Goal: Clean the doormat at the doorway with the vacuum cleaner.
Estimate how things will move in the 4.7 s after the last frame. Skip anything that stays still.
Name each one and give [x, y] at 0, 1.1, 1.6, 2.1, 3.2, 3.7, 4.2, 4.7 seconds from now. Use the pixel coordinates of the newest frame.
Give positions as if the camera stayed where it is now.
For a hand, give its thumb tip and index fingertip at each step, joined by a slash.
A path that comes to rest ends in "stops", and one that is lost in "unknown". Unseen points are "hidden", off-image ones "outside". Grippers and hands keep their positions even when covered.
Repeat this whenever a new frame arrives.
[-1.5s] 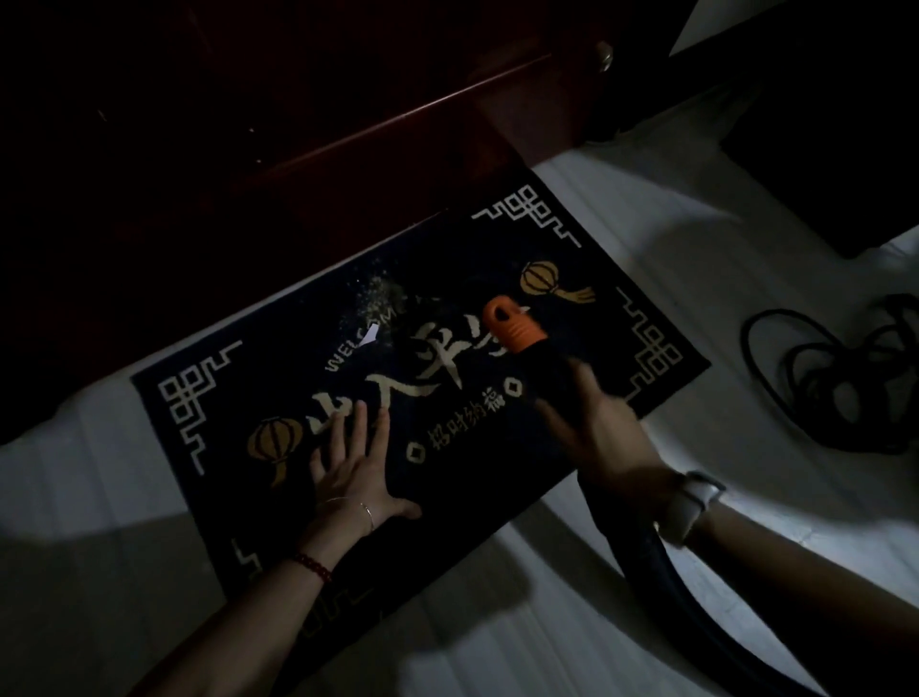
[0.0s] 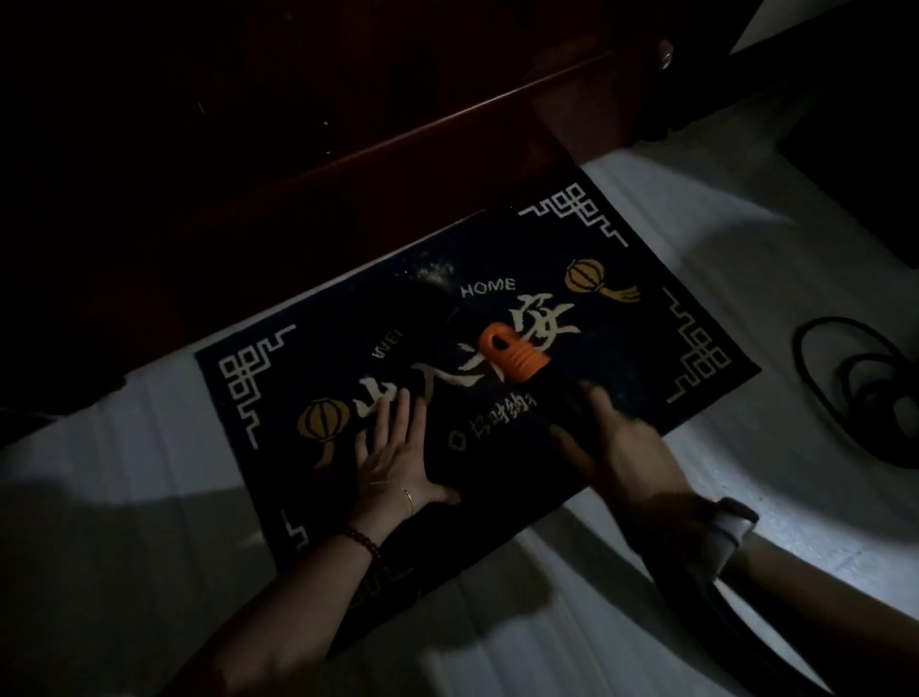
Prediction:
black vacuum hose with orange collar and brush nozzle: [546, 385] [590, 305] [557, 305] [583, 298] [475, 363] [461, 368] [354, 463] [321, 426]
left hand: [459, 495]/[417, 390] [461, 495]/[411, 392] [459, 495]/[406, 394] [462, 494]/[407, 394] [459, 491]/[411, 394] [346, 520]/[281, 463] [349, 557]/[285, 462] [337, 548]/[261, 473]
right hand: [551, 419]/[567, 371] [577, 339]/[607, 307] [545, 341]/[573, 303] [571, 325]/[598, 299] [474, 395]/[496, 344] [457, 404]/[481, 353] [355, 491]/[371, 433] [329, 448]/[341, 383]

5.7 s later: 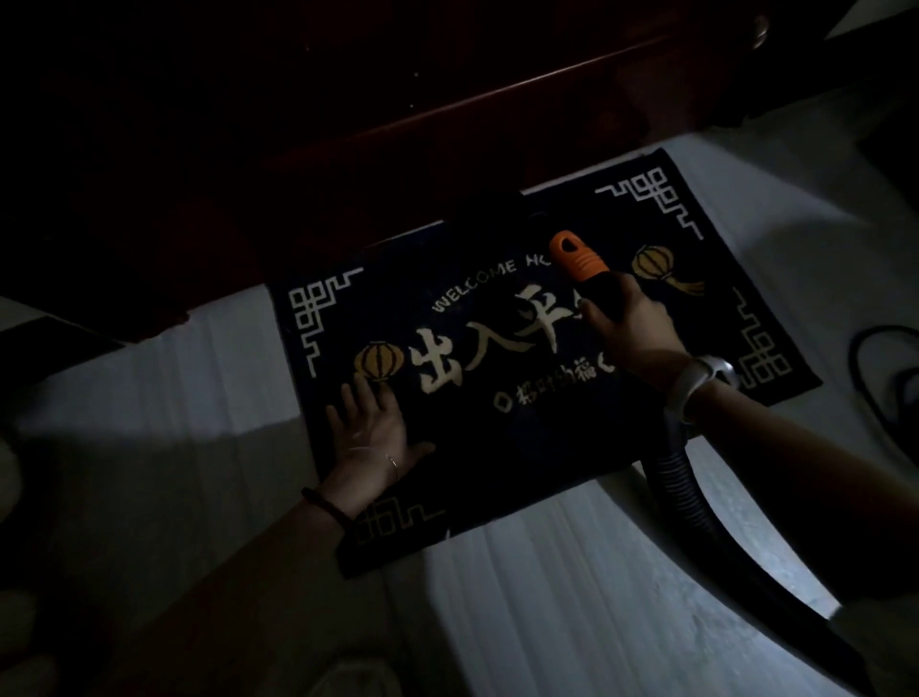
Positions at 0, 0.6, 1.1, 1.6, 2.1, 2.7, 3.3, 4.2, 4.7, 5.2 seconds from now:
black vacuum hose with orange collar and brush nozzle: [600, 287] [728, 254] [803, 374] [857, 497] [771, 568] [713, 623] [720, 508] [599, 654] [525, 684] [519, 594]
left hand: [435, 441]/[387, 372] [497, 438]/[455, 347] [491, 439]/[455, 348] [500, 449]/[500, 396] [519, 474]/[506, 408] [523, 465]/[514, 399] [427, 491]/[419, 431] [400, 529]/[396, 478] [374, 536]/[352, 473] [371, 539]/[330, 465]
right hand: [581, 301]/[603, 274] [702, 260]/[730, 251] [774, 377]/[803, 365] [818, 494]/[869, 472] [739, 559]/[777, 493] [686, 620]/[709, 538] [686, 502]/[721, 440] [570, 646]/[587, 576] [491, 670]/[501, 585] [482, 583]/[494, 508]

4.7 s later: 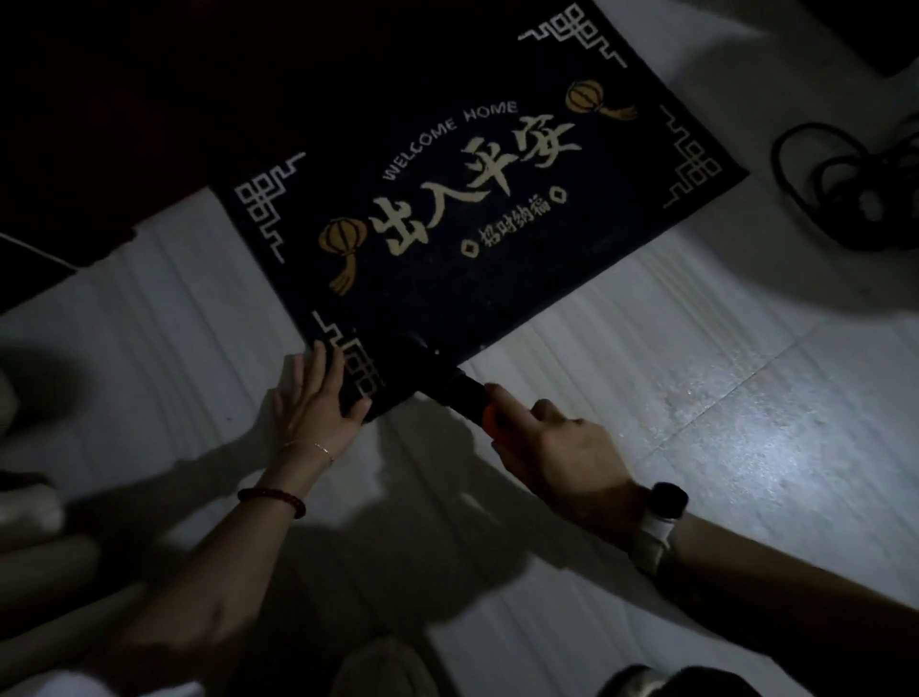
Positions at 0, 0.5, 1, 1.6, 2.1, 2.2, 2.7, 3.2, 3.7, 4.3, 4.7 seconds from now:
black vacuum hose with orange collar and brush nozzle: [520, 435] [504, 375] [456, 387] [600, 410] [608, 416] [665, 379] [741, 344] [748, 285] [751, 301] hidden hidden
left hand: [368, 392]/[335, 342] [366, 395]/[312, 338] [358, 408]/[320, 337] [363, 397]/[313, 340] [387, 397]/[333, 338] [388, 396]/[341, 338] [388, 395]/[379, 335] [464, 351]/[455, 310] [459, 356]/[453, 313] unknown
right hand: [489, 432]/[486, 367] [469, 374]/[469, 311] [422, 386]/[417, 323] [575, 414]/[574, 351] [584, 415]/[587, 354] [635, 373]/[651, 319] [713, 336]/[734, 293] [714, 275]/[732, 237] [721, 295]/[746, 248] unknown

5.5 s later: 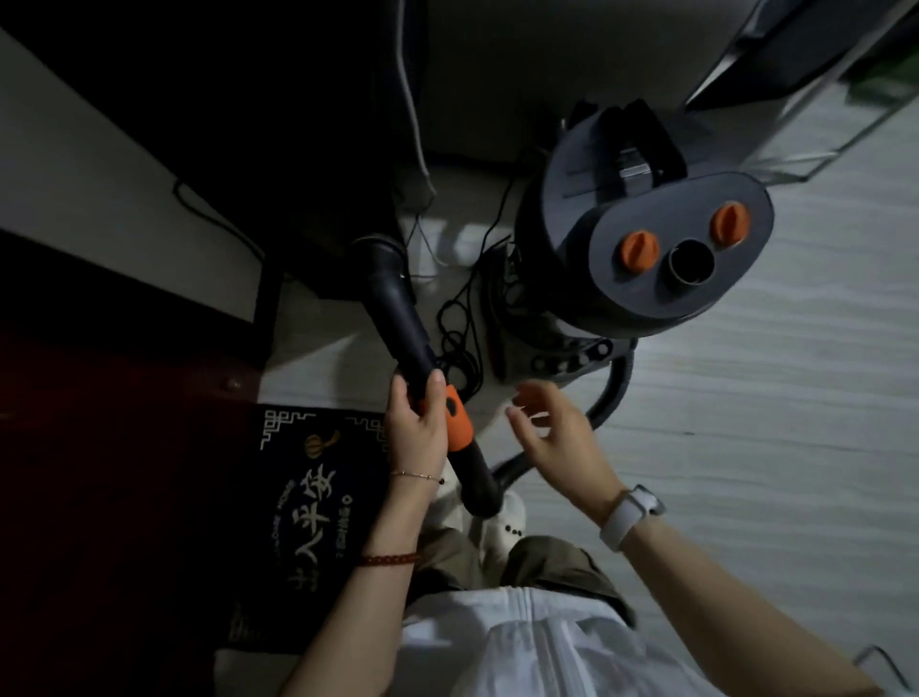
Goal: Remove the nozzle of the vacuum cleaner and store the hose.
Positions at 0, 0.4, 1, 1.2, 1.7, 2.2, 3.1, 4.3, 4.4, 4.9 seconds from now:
black vacuum hose with orange collar and brush nozzle: [449, 417] [532, 333] [571, 328] [584, 319] [582, 315] [605, 247] [782, 156] [747, 161] [749, 158] [696, 87]
left hand: [435, 370]/[428, 369] [541, 289]/[517, 294] [577, 290]/[555, 283] [601, 272]/[562, 280] [590, 270]/[576, 274] [589, 179]/[599, 174] [717, 225]/[694, 212] [744, 178]/[774, 218] [753, 181]/[777, 218] [697, 185]/[672, 175]
right hand: [507, 404]/[514, 385] [676, 277]/[680, 282] [654, 242]/[666, 240] [732, 214]/[752, 222] [733, 228]/[744, 218] [604, 326]/[606, 310] [804, 117]/[797, 126] [840, 370]/[798, 328] [840, 365]/[805, 313] [724, 235]/[752, 154]

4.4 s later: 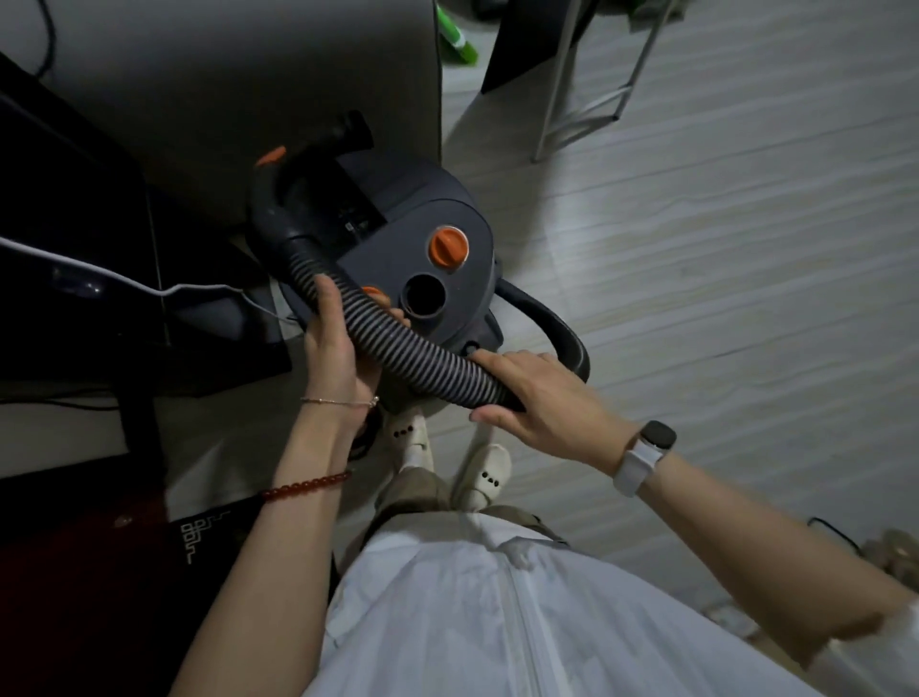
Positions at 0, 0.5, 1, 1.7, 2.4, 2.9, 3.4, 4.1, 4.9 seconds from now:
black vacuum hose with orange collar and brush nozzle: [306, 259] [237, 224] [250, 175] [362, 117] [374, 155] [361, 172] [345, 185] [300, 174] [248, 284]
left hand: [329, 271]/[375, 290] [266, 301]/[247, 296] [204, 244]/[180, 217] [291, 109]/[285, 100] [297, 166]/[294, 138] [316, 156]/[312, 146] [324, 166]/[311, 158] [267, 179]/[252, 184] [242, 432]/[224, 411]
right hand: [464, 409]/[464, 349] [361, 308]/[342, 234] [238, 172]/[192, 109] [349, 114]/[349, 61] [384, 140]/[377, 106] [358, 126]/[382, 146] [339, 158]/[338, 157] [322, 152]/[315, 145] [318, 372]/[295, 343]

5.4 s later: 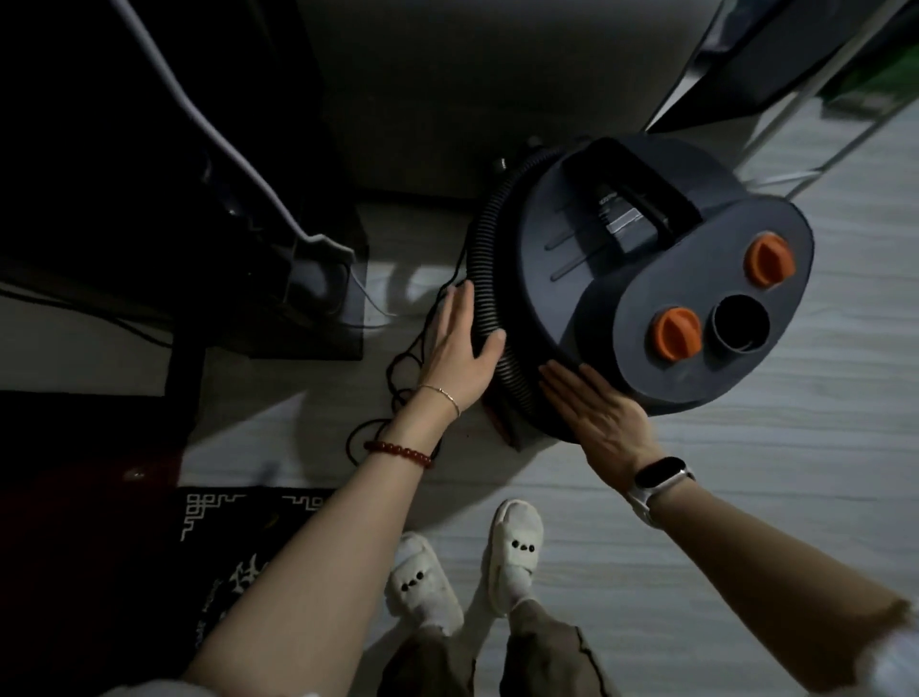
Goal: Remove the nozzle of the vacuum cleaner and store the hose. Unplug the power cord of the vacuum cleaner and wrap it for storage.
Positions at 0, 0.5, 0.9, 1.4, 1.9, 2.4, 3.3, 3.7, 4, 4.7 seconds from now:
black vacuum hose with orange collar and brush nozzle: [484, 251] [552, 260] [547, 262] [547, 262] [547, 262] hidden hidden hidden hidden hidden
gray canister vacuum cleaner with orange knobs: [639, 280] [690, 275] [687, 272] [536, 316] stops
black power cord with plug: [395, 402] [395, 402] [395, 402] [395, 402] [412, 396] [402, 415] [406, 420] [414, 415] stops
white power strip: hidden hidden hidden [494, 263] [494, 263] [423, 326] [433, 353] stops
left hand: [500, 325]/[469, 274] [617, 338]/[593, 302] [536, 377]/[515, 340] [415, 332]/[410, 317] [405, 307]/[405, 291] [387, 334]/[388, 334] [401, 340]/[402, 321] [420, 360]/[416, 357] [442, 361]/[429, 359] [437, 361]/[426, 355]
right hand: [598, 423]/[558, 391] [678, 430]/[642, 389] [614, 441]/[606, 392] [460, 351]/[466, 327] [464, 289]/[464, 273] [414, 380]/[404, 377] [434, 331]/[435, 331] [434, 322]/[439, 329] [434, 330]/[437, 336] [442, 340]/[440, 338]

